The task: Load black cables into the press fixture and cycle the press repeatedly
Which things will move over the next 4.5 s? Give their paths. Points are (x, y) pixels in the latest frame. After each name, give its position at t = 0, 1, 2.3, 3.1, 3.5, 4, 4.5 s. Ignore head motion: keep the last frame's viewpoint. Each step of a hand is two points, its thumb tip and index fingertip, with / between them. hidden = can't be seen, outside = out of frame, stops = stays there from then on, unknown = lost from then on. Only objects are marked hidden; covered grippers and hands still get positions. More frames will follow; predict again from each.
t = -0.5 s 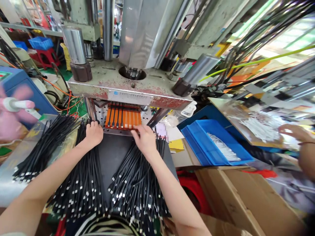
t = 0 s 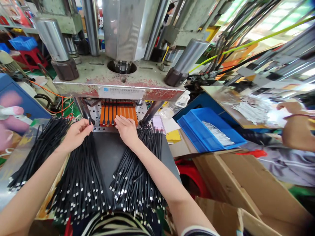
black cable: (92, 141) (118, 147) (122, 109) (121, 114) stops
black cable: hidden (144, 152) (126, 110) (126, 114) stops
black cable: hidden hidden hidden hidden (92, 142) (101, 133) (131, 122)
black cable: hidden hidden hidden hidden (145, 145) (126, 143) (132, 124)
left hand: (94, 126)/(91, 129) (130, 128)/(132, 126) (126, 127)/(128, 117) (98, 125)/(96, 124) (96, 127)/(92, 126) (107, 128)/(109, 128) (142, 116)/(135, 123)
right hand: (117, 124)/(113, 120) (144, 140)/(145, 144) (126, 109)/(124, 106) (144, 137)/(149, 141) (146, 136)/(145, 137) (126, 142)/(120, 143) (126, 141)/(126, 144)

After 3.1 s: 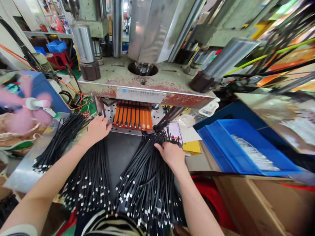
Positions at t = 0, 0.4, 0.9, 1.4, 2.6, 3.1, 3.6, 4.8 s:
black cable: hidden (103, 139) (115, 133) (148, 126) (143, 118) (147, 116) stops
black cable: hidden (158, 152) (139, 146) (148, 129) (147, 118) (150, 117) stops
left hand: (111, 124)/(110, 122) (109, 125)/(105, 124) (121, 128)/(122, 128) (161, 121)/(151, 127) (152, 105)/(152, 103) (109, 133)/(113, 126) (76, 202)/(75, 199) unknown
right hand: (157, 142)/(161, 147) (159, 142)/(158, 143) (138, 145)/(132, 145) (138, 143)/(137, 147) (146, 120)/(147, 121) (183, 156)/(181, 156) (163, 223)/(165, 223) (203, 200)/(201, 195)

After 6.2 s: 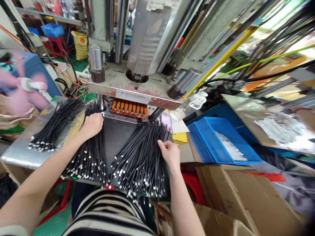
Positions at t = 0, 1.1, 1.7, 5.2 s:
pair of black cables: hidden (119, 116) (91, 127) (102, 138)
left hand: (101, 120)/(100, 120) (121, 103)/(120, 106) (76, 113)/(74, 112) unknown
right hand: (158, 140)/(160, 147) (116, 135)/(121, 139) (124, 162)/(123, 160) (144, 100)/(143, 100)

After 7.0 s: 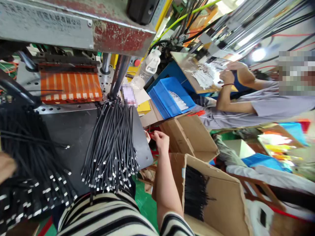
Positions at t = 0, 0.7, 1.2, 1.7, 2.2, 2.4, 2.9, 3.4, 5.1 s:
pair of black cables: (39, 140) (24, 138) (50, 93) (39, 71) (40, 96) (38, 96) (23, 87) stops
black cable: hidden hidden hidden hidden hidden hidden (14, 146) outside (53, 91)
black cable: hidden hidden hidden hidden hidden hidden (97, 129) hidden (57, 89)

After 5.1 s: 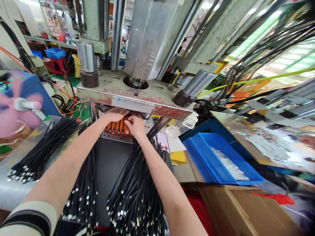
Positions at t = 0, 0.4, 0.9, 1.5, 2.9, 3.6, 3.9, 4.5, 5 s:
black cable: hidden (95, 148) (112, 143) (133, 128) (129, 124) (129, 124) (129, 124) hidden hidden
black cable: hidden (144, 161) (129, 149) (136, 129) (133, 125) (133, 125) (133, 125) hidden hidden
black cable: hidden hidden hidden hidden hidden (94, 146) (93, 145) (135, 142) (144, 147)
black cable: hidden hidden hidden hidden hidden (149, 152) (147, 157) (137, 144) (147, 149)
right hand: (128, 122)/(130, 122) (147, 152)/(149, 157) (130, 148)/(129, 151) (125, 146)/(124, 147) (152, 144)/(154, 149) (149, 151)/(149, 148) (146, 152)/(145, 148) (132, 150)/(132, 149) (134, 156)/(129, 153)

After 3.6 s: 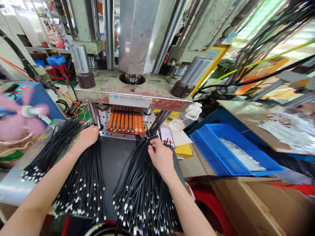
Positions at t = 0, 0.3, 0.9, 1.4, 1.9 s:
black cable: (96, 146) (95, 144) (132, 137) (141, 141) (136, 125)
black cable: (151, 147) (148, 152) (134, 138) (145, 142) (140, 125)
left hand: (99, 132)/(96, 131) (96, 130)/(95, 131) (140, 126)/(141, 128) (157, 127)/(149, 126) (144, 119)/(143, 112)
right hand: (151, 146)/(151, 143) (147, 147)/(145, 143) (131, 145)/(131, 144) (134, 151)/(129, 149) (138, 116)/(138, 119)

